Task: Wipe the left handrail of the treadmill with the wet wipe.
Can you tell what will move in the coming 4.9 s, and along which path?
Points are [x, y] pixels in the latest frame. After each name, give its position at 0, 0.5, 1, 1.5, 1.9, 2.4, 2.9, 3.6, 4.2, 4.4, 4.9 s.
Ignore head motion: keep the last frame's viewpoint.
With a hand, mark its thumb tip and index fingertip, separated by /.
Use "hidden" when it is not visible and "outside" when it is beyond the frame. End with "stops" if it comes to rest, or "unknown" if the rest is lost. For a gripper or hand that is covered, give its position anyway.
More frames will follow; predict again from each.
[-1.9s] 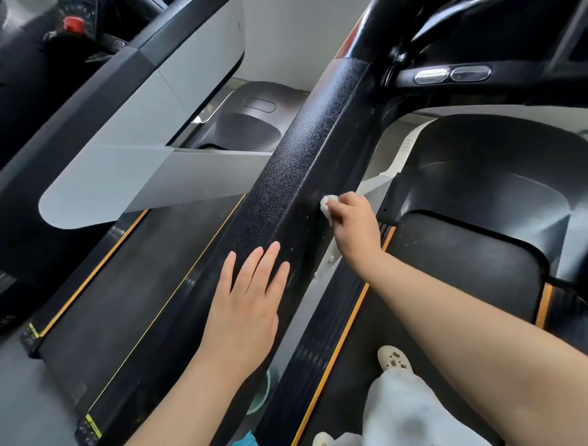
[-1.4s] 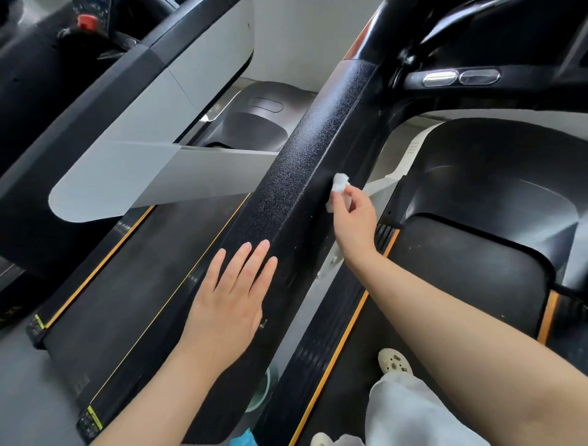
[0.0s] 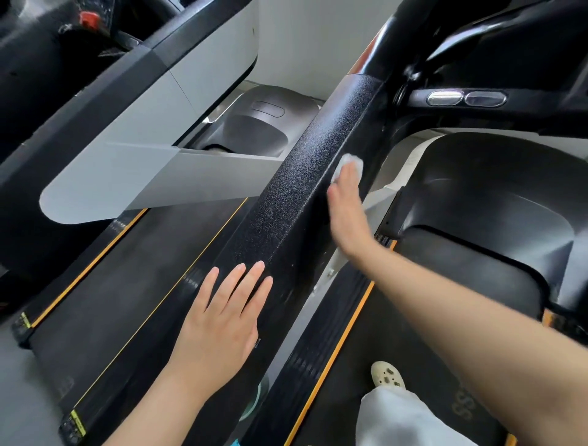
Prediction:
white wet wipe: [347, 169] [355, 170] [366, 154] [364, 155] [337, 183] [330, 203] [301, 253] [267, 308] [307, 251] [315, 222] [298, 235]
left hand: [251, 314]/[260, 273] [249, 313]/[261, 274] [280, 291]/[295, 244] [292, 274]/[304, 228] [290, 273]/[303, 230] [259, 306]/[271, 258] [237, 333]/[255, 283] [211, 365]/[230, 319] [219, 360]/[240, 313] [225, 358]/[246, 310] [216, 360]/[235, 312]
right hand: [332, 184]/[340, 168] [346, 179]/[343, 174] [354, 157]/[352, 161] [348, 162]/[351, 149] [325, 210]/[321, 181] [313, 229]/[320, 197] [278, 288]/[294, 246] [250, 337]/[260, 295] [316, 252]/[330, 243] [326, 219]/[321, 215] [275, 257]/[302, 227]

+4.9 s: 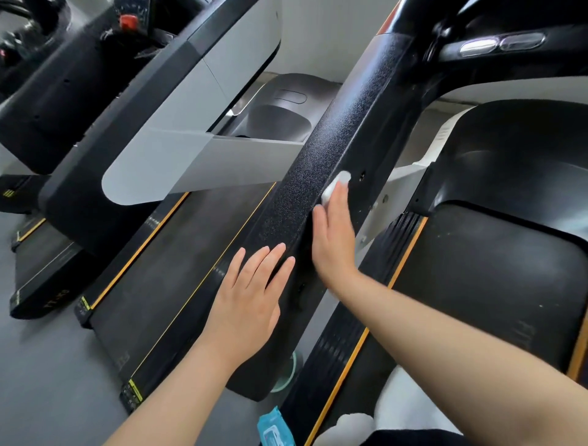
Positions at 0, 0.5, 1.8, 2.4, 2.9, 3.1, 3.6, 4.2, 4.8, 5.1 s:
white wet wipe: [336, 186] [343, 168] [311, 237] [293, 280] [304, 255] [296, 253] [304, 260] [314, 304] [337, 305] [341, 316]
left hand: [268, 298]/[284, 254] [268, 306]/[285, 261] [261, 322]/[276, 281] [255, 327]/[270, 301] [253, 331]/[267, 307] [251, 329]/[265, 305] [250, 327]/[264, 304] [299, 335]/[295, 312] [312, 315]/[309, 314] [306, 313]/[306, 305]
right hand: [316, 207]/[339, 179] [342, 178]/[352, 153] [316, 249]/[309, 235] [297, 293]/[294, 263] [306, 269]/[303, 244] [299, 264]/[299, 241] [309, 269]/[308, 255] [314, 303]/[317, 303] [347, 296]/[344, 293] [349, 313]/[347, 322]

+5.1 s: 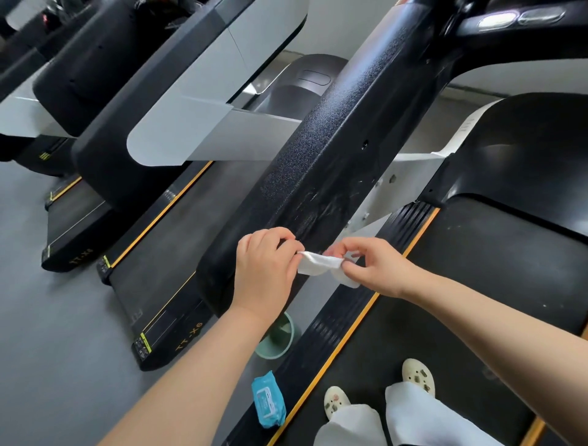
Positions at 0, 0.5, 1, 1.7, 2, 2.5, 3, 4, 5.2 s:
white wet wipe: [326, 265] [329, 259] [328, 250] [358, 155] [337, 172] [304, 220] [273, 250] [307, 209] [313, 205]
left hand: [296, 261]/[297, 252] [306, 256]/[306, 263] [319, 257]/[311, 254] [278, 246]/[279, 224] [279, 240]/[282, 222] [269, 240]/[279, 224] [245, 253]/[258, 239] [245, 258]/[256, 245] [242, 257]/[256, 244]
right hand: [335, 263]/[330, 268] [326, 265]/[331, 248] [327, 258]/[331, 261] [359, 159]/[356, 159] [334, 190]/[333, 169] [286, 239]/[296, 205] [253, 271]/[269, 242] [288, 226]/[306, 200] [294, 221]/[314, 197]

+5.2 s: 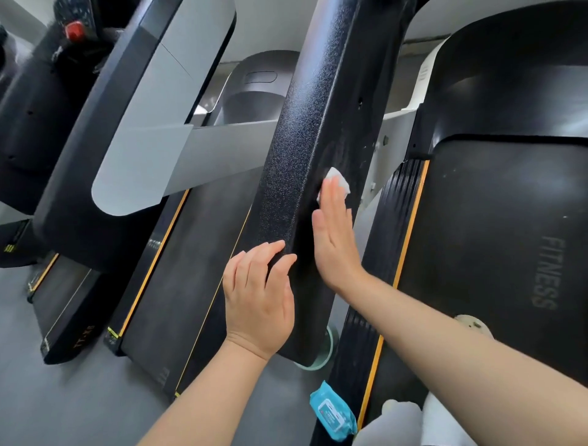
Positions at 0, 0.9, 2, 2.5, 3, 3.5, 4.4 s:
white wet wipe: [334, 184] [337, 144] [294, 342] [291, 354] [296, 322] [303, 261] [310, 250]
left hand: [278, 269]/[288, 250] [277, 270]/[281, 247] [244, 352]/[248, 317] [243, 361]/[247, 317] [254, 354]/[249, 316] [243, 363]/[247, 317] [277, 323]/[273, 278]
right hand: [319, 209]/[332, 175] [325, 161]/[340, 129] [272, 372]/[294, 325] [299, 360]/[285, 346] [302, 326]/[296, 310] [287, 288]/[304, 251] [298, 289]/[304, 245]

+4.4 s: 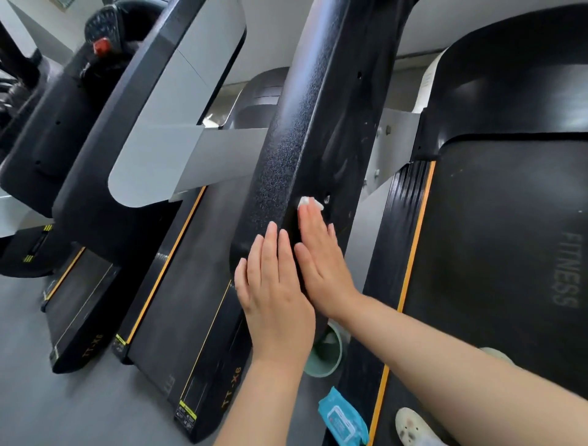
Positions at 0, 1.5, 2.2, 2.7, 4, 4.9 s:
white wet wipe: [311, 204] [354, 148] [350, 158] [351, 151] [364, 125] [388, 144]
left hand: [279, 274]/[275, 232] [326, 143]/[334, 127] [322, 102]/[339, 103] [325, 106]/[346, 107] [323, 111]/[341, 120] [361, 116]/[348, 123]
right hand: [299, 241]/[305, 201] [342, 164]/[351, 140] [342, 172]/[350, 150] [339, 165]/[353, 143] [357, 136]/[361, 124] [392, 141]/[391, 143]

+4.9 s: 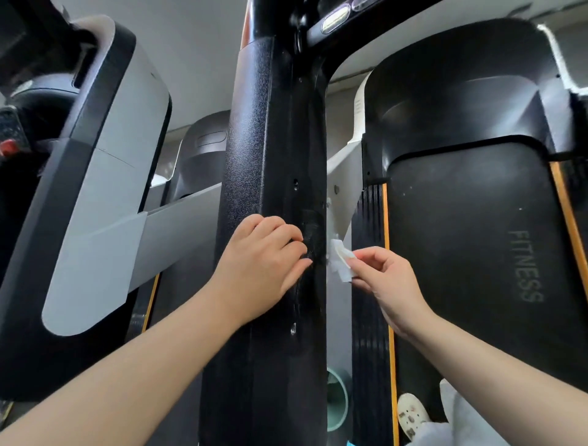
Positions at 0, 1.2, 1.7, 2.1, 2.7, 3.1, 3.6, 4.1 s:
white wet wipe: [341, 259] [371, 257] [355, 261] [352, 265] [353, 263] [355, 255] [355, 250] [369, 249]
left hand: [307, 252]/[296, 251] [375, 283]/[362, 258] [338, 243]/[343, 247] [350, 243]/[339, 251] [349, 248]/[350, 248] [346, 247]/[340, 253] [353, 247]/[347, 255] [358, 245]/[346, 232]
right hand: [344, 256]/[344, 257] [369, 241]/[365, 237] [351, 255]/[361, 243] [343, 255]/[344, 256] [348, 252]/[341, 252] [351, 250]/[356, 247] [369, 231]/[366, 232] [372, 223]/[370, 228]

